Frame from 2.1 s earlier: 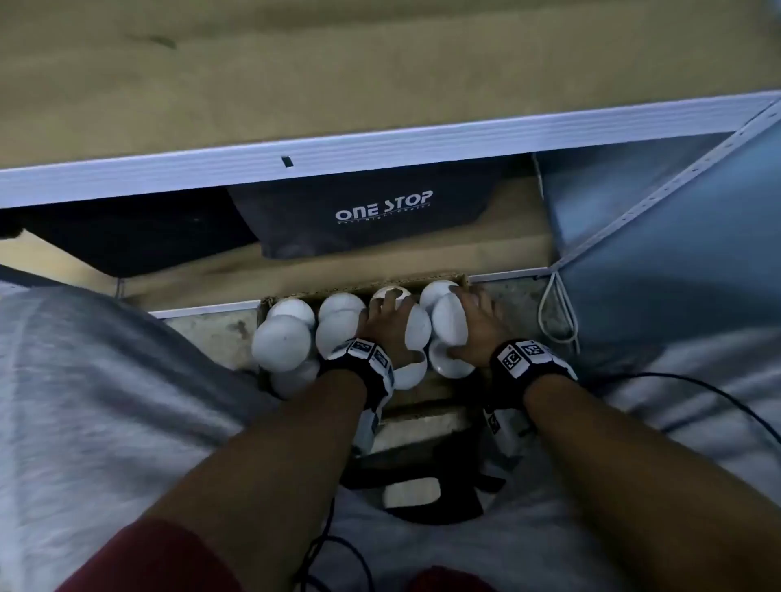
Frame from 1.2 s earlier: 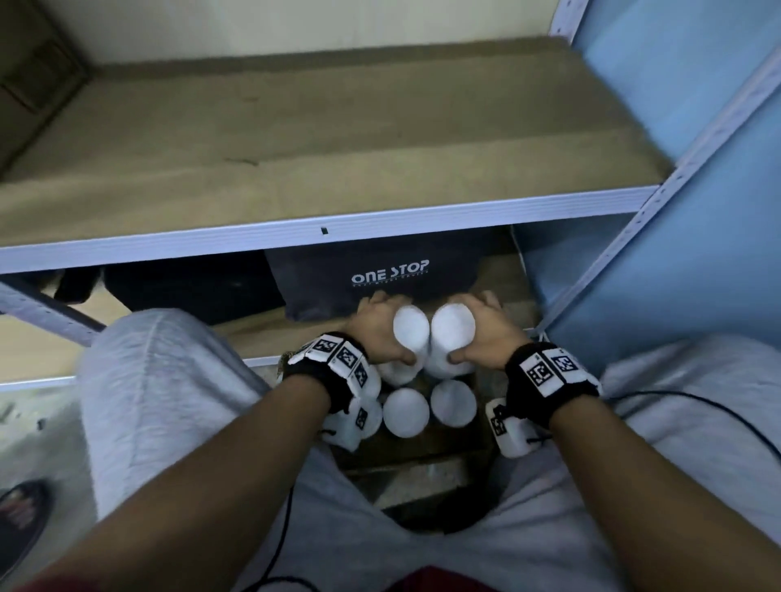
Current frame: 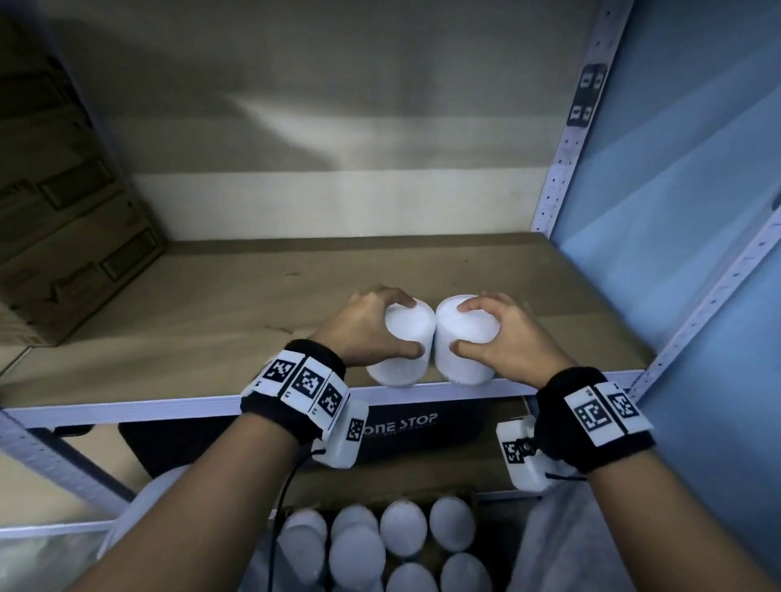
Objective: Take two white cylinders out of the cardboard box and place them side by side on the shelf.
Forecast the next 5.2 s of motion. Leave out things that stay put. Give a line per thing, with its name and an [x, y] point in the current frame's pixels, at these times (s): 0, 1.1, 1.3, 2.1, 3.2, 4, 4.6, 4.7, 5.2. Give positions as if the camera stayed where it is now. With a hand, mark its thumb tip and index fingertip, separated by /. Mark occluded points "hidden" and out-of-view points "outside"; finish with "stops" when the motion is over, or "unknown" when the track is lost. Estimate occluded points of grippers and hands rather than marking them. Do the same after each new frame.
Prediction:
white cylinder: [403, 341] [410, 326] [417, 310] [428, 244] [425, 234] stops
white cylinder: [465, 338] [464, 327] [467, 311] [463, 243] [470, 236] stops
white cylinder: [300, 555] [300, 555] [300, 555] [300, 555] [300, 555] [306, 549] [313, 559] [314, 561] [310, 515]
white cylinder: [356, 557] [356, 557] [356, 557] [356, 557] [356, 557] [351, 557] [347, 561] [346, 563] [342, 515]
left hand: [422, 350]/[414, 306] [407, 327]/[411, 307] [411, 309]/[418, 290] [425, 232]/[427, 222] [379, 363]/[386, 339] [309, 562]/[303, 512] [309, 588]/[304, 523] [311, 588]/[306, 525] [309, 552]/[308, 480]
right hand: [452, 349]/[458, 312] [473, 331]/[467, 315] [476, 310]/[470, 296] [469, 237]/[466, 228] [411, 331]/[412, 313] [357, 557]/[365, 509] outside/[349, 516] outside/[349, 517] [331, 562]/[337, 485]

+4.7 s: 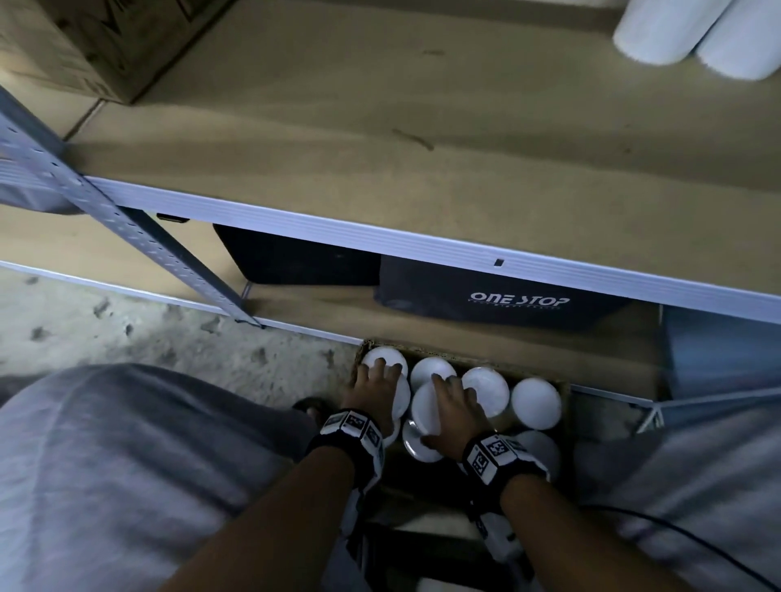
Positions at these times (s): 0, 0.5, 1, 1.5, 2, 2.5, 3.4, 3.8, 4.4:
white cylinder: [397, 398] [409, 369] [473, 313] [519, 178] [509, 178] [518, 178] [511, 60] [516, 8] outside
white cylinder: [427, 409] [442, 379] [603, 362] [668, 198] [625, 190] [631, 196] [597, 65] [592, 5] outside
left hand: [393, 421]/[393, 367] [406, 404]/[410, 334] [490, 374]/[505, 223] [556, 200]/[552, 67] [553, 187]/[538, 94] [517, 171]/[520, 135] [507, 50]/[507, 25] outside outside
right hand: [418, 434]/[437, 372] [429, 421]/[441, 347] [580, 427]/[583, 250] [624, 240]/[658, 106] [592, 205]/[629, 110] [648, 201]/[631, 181] [622, 65]/[607, 58] outside outside

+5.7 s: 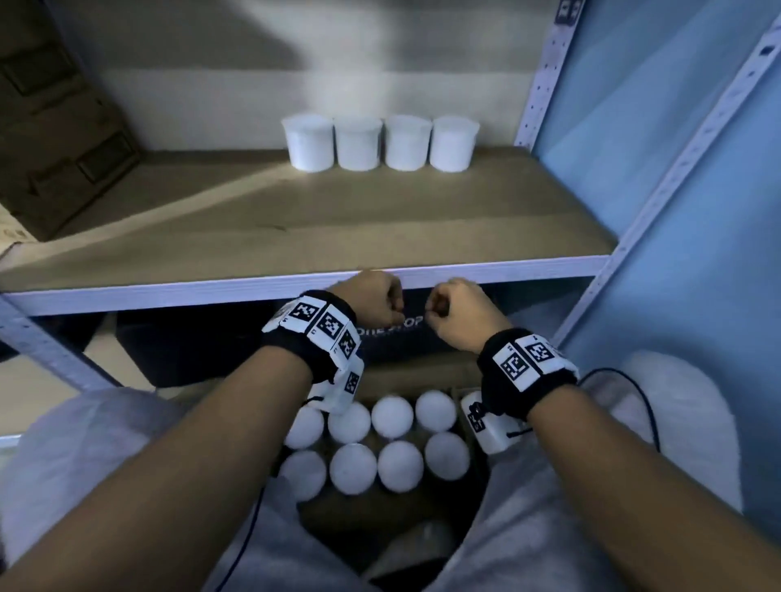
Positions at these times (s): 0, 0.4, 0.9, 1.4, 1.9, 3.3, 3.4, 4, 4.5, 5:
white cylinder: [400, 465] [400, 465] [412, 467] [412, 467] [414, 400] [319, 223] [319, 223] [311, 221] [266, 203] [231, 176]
white cylinder: [447, 455] [447, 455] [438, 452] [434, 455] [438, 399] [375, 219] [374, 219] [369, 216] [318, 198] [275, 170]
left hand: [402, 317]/[399, 308] [417, 436]/[415, 416] [424, 498]/[412, 453] [414, 486]/[411, 439] [416, 423]/[413, 380] [334, 226]/[323, 191] [334, 227]/[324, 190] [304, 219]/[312, 202] [257, 195]/[262, 179] [220, 165]/[225, 151]
right hand: [430, 313]/[427, 314] [448, 426]/[451, 413] [435, 468]/[436, 428] [437, 473]/[434, 432] [434, 425]/[431, 381] [360, 220]/[365, 188] [360, 224]/[364, 188] [377, 210]/[361, 197] [319, 189]/[307, 176] [279, 155]/[266, 147]

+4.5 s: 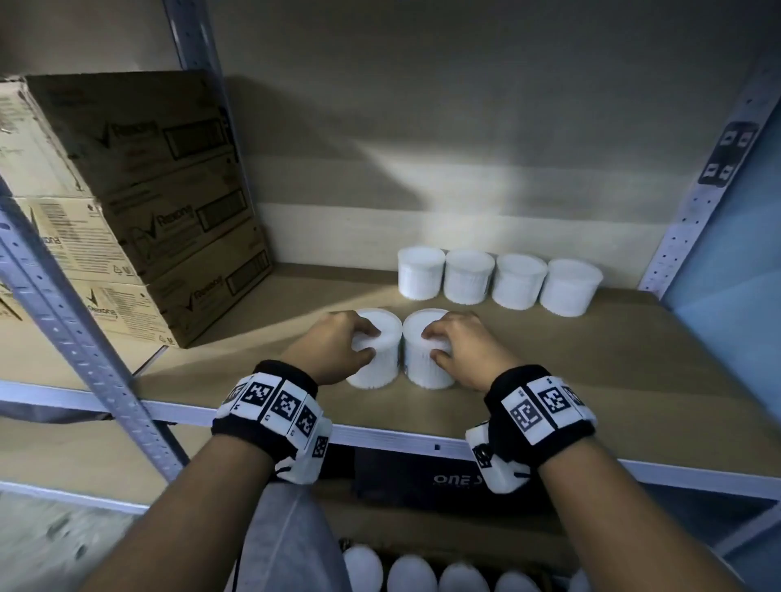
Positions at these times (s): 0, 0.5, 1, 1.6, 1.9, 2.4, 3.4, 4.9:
white cylinder: [376, 348] [346, 307] [334, 281] [340, 266] [333, 267] stops
white cylinder: [427, 348] [388, 307] [368, 283] [373, 270] stops
white cylinder: outside outside outside outside outside outside outside [409, 528]
white cylinder: outside outside outside outside outside outside outside [463, 535]
left hand: [372, 347]/[378, 328] [341, 302]/[346, 287] [329, 273]/[331, 262] [340, 270]/[336, 249] [368, 298]/[366, 275] [399, 414]/[403, 385] outside [418, 571]/[418, 479]
right hand: [432, 348]/[421, 328] [395, 299]/[384, 288] [379, 270]/[367, 263] [382, 265]/[380, 247] [424, 297]/[422, 280] [437, 415]/[430, 392] outside [453, 580]/[457, 503]

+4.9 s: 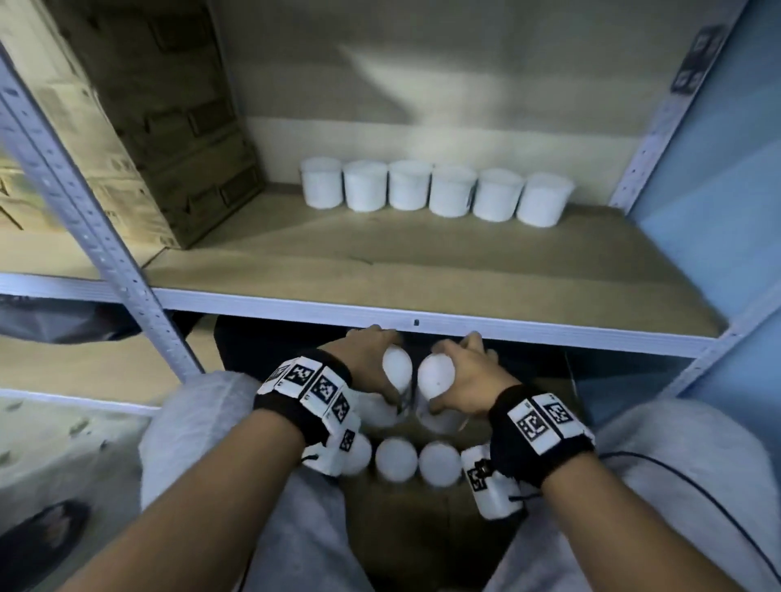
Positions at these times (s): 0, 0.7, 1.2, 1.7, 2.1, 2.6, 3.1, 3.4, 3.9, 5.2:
white cylinder: [392, 381] [424, 273] [422, 267] [446, 260] [493, 235] [513, 216] [506, 214] stops
white cylinder: [437, 386] [478, 278] [479, 271] [496, 266] [536, 243] [550, 222] [557, 221] stops
left hand: [398, 402]/[399, 345] [444, 280]/[436, 242] [429, 261]/[426, 245] [449, 253]/[449, 246] [498, 227]/[496, 221] [519, 206]/[516, 202] [521, 217]/[521, 196] [519, 266]/[519, 243] [487, 399]/[483, 375] [450, 486]/[454, 442]
right hand: [427, 408]/[432, 359] [458, 282]/[472, 252] [474, 267]/[480, 240] [496, 263]/[495, 250] [537, 240]/[537, 233] [551, 217]/[553, 211] [562, 227]/[572, 209] [554, 275]/[558, 265] [525, 407]/[529, 391] [481, 485]/[477, 444]

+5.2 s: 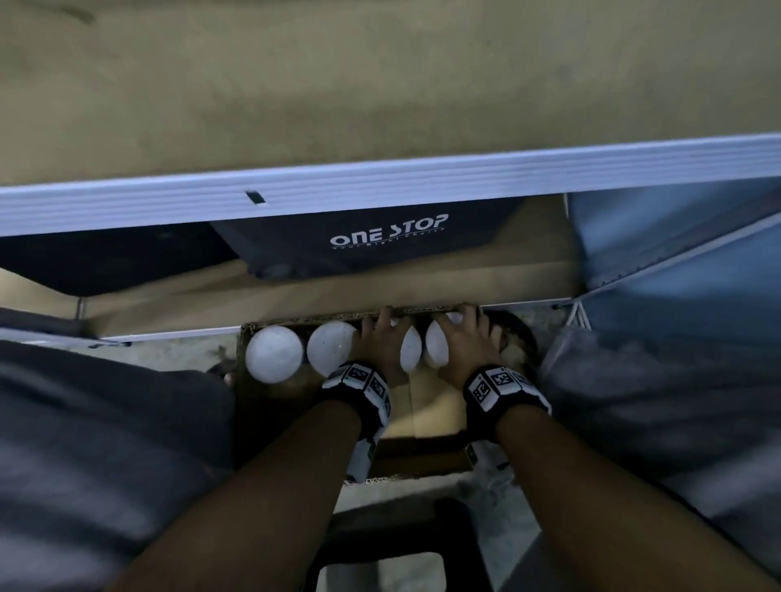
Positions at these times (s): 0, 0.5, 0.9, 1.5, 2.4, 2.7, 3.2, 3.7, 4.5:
white cylinder: [408, 348] [387, 323] [313, 320] [102, 24] outside outside outside outside hidden
white cylinder: [438, 343] [439, 326] [445, 329] outside outside outside outside outside hidden
left hand: [404, 378]/[407, 319] [385, 378]/[389, 288] [320, 436]/[322, 215] [50, 36]/outside outside outside outside outside [10, 45]/outside
right hand: [443, 367]/[437, 315] [438, 373]/[436, 289] [421, 432]/[425, 217] [264, 65]/outside outside outside outside outside [231, 71]/outside

